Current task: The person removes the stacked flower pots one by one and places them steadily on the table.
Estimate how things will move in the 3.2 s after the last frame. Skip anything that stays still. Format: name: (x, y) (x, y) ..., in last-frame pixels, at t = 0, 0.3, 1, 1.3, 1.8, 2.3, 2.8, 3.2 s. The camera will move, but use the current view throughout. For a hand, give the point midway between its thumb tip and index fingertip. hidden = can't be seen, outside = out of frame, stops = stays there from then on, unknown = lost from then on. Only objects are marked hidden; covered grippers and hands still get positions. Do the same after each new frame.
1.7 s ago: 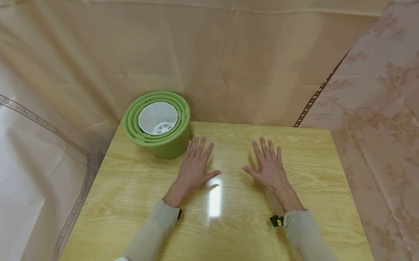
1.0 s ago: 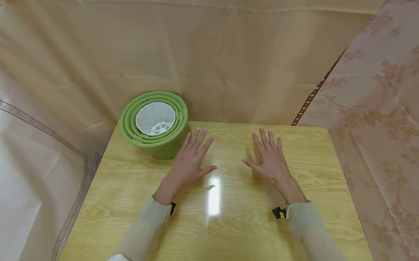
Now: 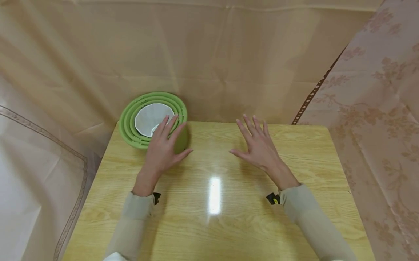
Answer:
left hand: (188, 137) (181, 131) (165, 126) (161, 124) (154, 122) (144, 119) (140, 118) (140, 117)
right hand: (235, 136) (229, 134) (210, 129) (203, 129) unknown

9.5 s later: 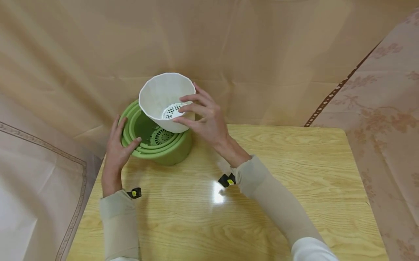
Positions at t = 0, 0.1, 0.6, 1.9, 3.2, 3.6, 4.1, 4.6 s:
white plastic flower pot: (167, 102) (169, 102) (177, 101) (209, 100) (240, 106) (249, 110) (262, 114) (272, 119)
right hand: (179, 117) (181, 117) (189, 117) (219, 114) (247, 120) (256, 122) (268, 127) (278, 133)

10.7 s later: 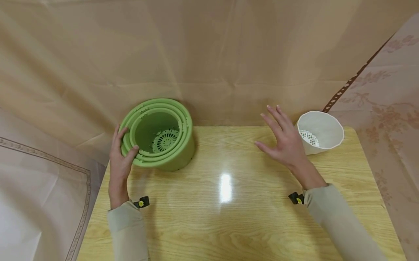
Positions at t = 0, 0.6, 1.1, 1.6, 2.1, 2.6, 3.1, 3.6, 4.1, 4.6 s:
right hand: (259, 129) (236, 131) (215, 132) (202, 136) (188, 143) (178, 146) (171, 144) (168, 144) (165, 143) (168, 147)

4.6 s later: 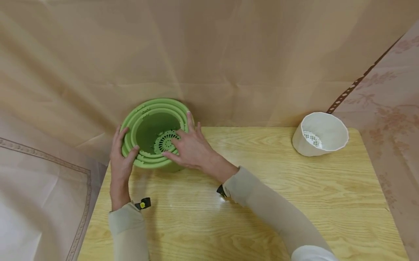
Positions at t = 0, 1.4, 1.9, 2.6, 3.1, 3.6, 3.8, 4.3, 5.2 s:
small green plastic flower pot: (158, 133) (159, 133) (159, 132) (159, 130) (159, 129) (160, 130) (159, 130) (158, 124) (155, 119)

